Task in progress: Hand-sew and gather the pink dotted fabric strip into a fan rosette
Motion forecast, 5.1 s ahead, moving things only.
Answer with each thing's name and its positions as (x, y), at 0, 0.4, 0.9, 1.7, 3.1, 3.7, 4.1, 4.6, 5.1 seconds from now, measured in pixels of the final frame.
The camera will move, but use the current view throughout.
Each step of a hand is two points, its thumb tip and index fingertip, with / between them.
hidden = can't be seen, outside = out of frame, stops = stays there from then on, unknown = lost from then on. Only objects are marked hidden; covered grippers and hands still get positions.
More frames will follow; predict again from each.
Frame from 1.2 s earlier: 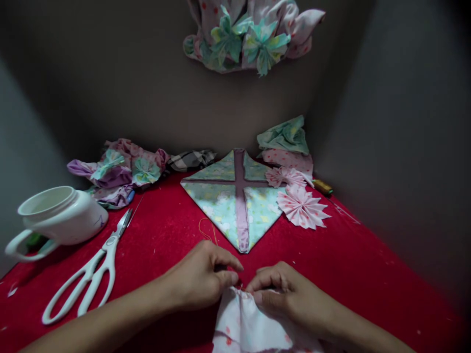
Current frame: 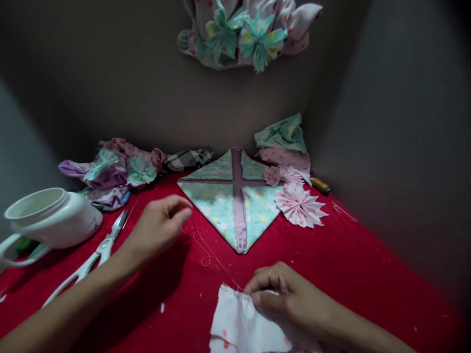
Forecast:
pink dotted fabric strip: (250, 326) (251, 325) (239, 328) (247, 327) (248, 328) (242, 330) (245, 330) stops
sewing needle with orange thread: (184, 226) (224, 286) (223, 273) (239, 301) (239, 300) stops
left hand: (193, 213)/(193, 219) (222, 304)/(222, 313) (221, 293)/(224, 291) (227, 308)/(239, 325) (229, 305)/(238, 329) (232, 306)/(240, 312) (229, 309)/(246, 312) (231, 313)/(247, 315) (234, 310)/(243, 314)
right hand: (252, 305)/(244, 315) (253, 302)/(244, 309) (250, 304)/(249, 313) (250, 299)/(252, 311) (249, 300)/(247, 311) (247, 296)/(245, 310) (245, 292)/(248, 305) stops

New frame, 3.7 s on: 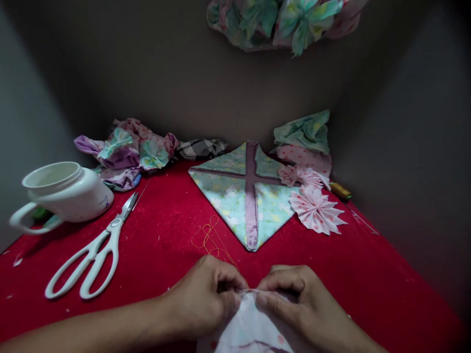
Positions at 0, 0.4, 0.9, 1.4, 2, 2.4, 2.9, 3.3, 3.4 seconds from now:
pink dotted fabric strip: (250, 329) (255, 330) (256, 330) (257, 332) (254, 330) (256, 331) (256, 334) (269, 336) (275, 338)
sewing needle with orange thread: (245, 291) (247, 294) (249, 294) (248, 295) (247, 291) (250, 295) (250, 296) (257, 290) (263, 290)
left hand: (241, 303)/(248, 310) (238, 305)/(256, 312) (241, 311)/(258, 315) (245, 308)/(252, 312) (243, 301)/(239, 305) (242, 304)/(245, 310) (254, 298)/(249, 294) (244, 289)/(259, 291) (253, 299)/(266, 306)
right hand: (258, 296)/(255, 309) (257, 291)/(258, 304) (259, 291)/(258, 304) (259, 294)/(257, 304) (259, 296)/(255, 300) (259, 291)/(258, 300) (254, 296)/(251, 302) (257, 290)/(258, 299) (259, 293)/(258, 300)

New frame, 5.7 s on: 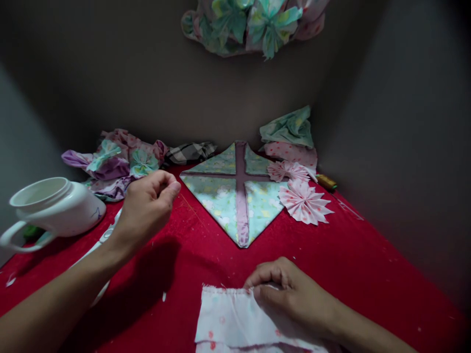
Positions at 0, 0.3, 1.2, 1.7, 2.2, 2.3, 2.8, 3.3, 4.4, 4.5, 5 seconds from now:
pink dotted fabric strip: (247, 322) (248, 321) (238, 345) (239, 336) (242, 322) (242, 320) (242, 316) (241, 321) (236, 319) stops
sewing needle with orange thread: (179, 186) (224, 272) (238, 293) (237, 296) (236, 290) (235, 289) (234, 288) (236, 290) (231, 290) stops
left hand: (179, 187)/(177, 194) (215, 272)/(216, 275) (238, 295)/(239, 303) (230, 302)/(240, 314) (228, 296)/(237, 315) (230, 294)/(238, 313) (229, 294)/(234, 316) (226, 297)/(234, 318) (233, 298)/(241, 304) stops
right hand: (255, 296)/(244, 306) (255, 292)/(243, 297) (248, 296)/(253, 310) (248, 291)/(246, 302) (246, 289)/(244, 299) (246, 288)/(245, 299) (245, 287)/(245, 300) (244, 289)/(243, 302) (247, 285)/(246, 295) (247, 285)/(246, 295) (248, 285)/(243, 292)

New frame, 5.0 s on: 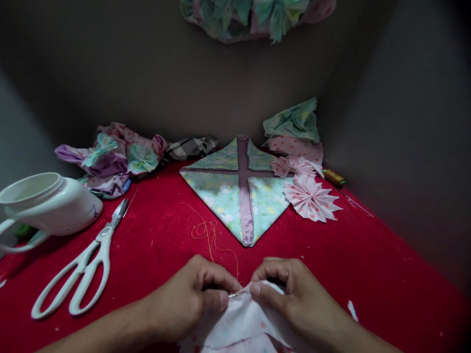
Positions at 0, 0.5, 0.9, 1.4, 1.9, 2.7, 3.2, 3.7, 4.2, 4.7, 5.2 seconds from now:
pink dotted fabric strip: (243, 323) (250, 322) (248, 322) (250, 307) (244, 301) (234, 308) (236, 326) (236, 329) (232, 332) stops
sewing needle with orange thread: (235, 293) (242, 289) (240, 289) (240, 291) (238, 290) (217, 227) (145, 173) (235, 271) (210, 218) (174, 184) (162, 180)
left hand: (239, 303)/(249, 308) (243, 298)/(242, 304) (241, 295)/(240, 300) (236, 298)/(234, 300) (241, 297)/(238, 285) (229, 230)/(229, 252) (145, 166)/(142, 159) (227, 273)/(239, 281) (211, 216)/(197, 230) (172, 183)/(170, 197) (161, 178)/(162, 175)
right hand: (254, 286)/(249, 294) (255, 287)/(254, 296) (254, 289)/(253, 298) (252, 286)/(254, 296) (246, 293)/(245, 301) (252, 287)/(245, 288) (254, 299)/(248, 309) (249, 297)/(244, 299) (245, 312)/(269, 324) (245, 315)/(266, 323) (243, 315)/(265, 322)

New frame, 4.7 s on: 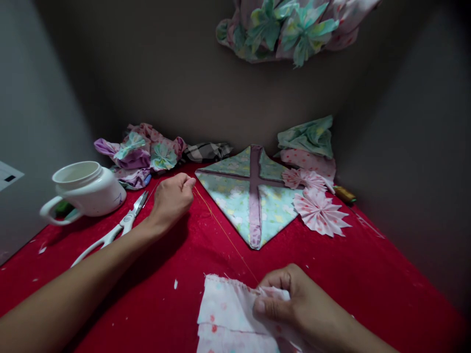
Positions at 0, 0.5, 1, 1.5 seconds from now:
pink dotted fabric strip: (239, 319) (239, 320) (247, 304) (265, 317)
sewing needle with orange thread: (194, 182) (183, 178) (224, 273) (258, 280)
left hand: (193, 181)/(189, 193) (184, 175)/(183, 173) (219, 288)/(215, 294) (260, 283)/(262, 287)
right hand: (251, 305)/(269, 316) (250, 305)/(268, 316) (261, 281)/(278, 303) (263, 285)/(275, 307)

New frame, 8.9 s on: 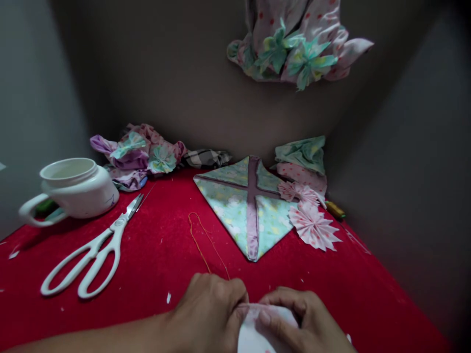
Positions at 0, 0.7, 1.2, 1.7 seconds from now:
pink dotted fabric strip: (259, 331) (259, 343) (265, 345) (264, 348)
sewing needle with orange thread: (245, 305) (255, 310) (255, 306) (254, 305)
left hand: (239, 306)/(242, 319) (245, 310)/(259, 323) (245, 307)/(253, 328) (246, 307)/(251, 331)

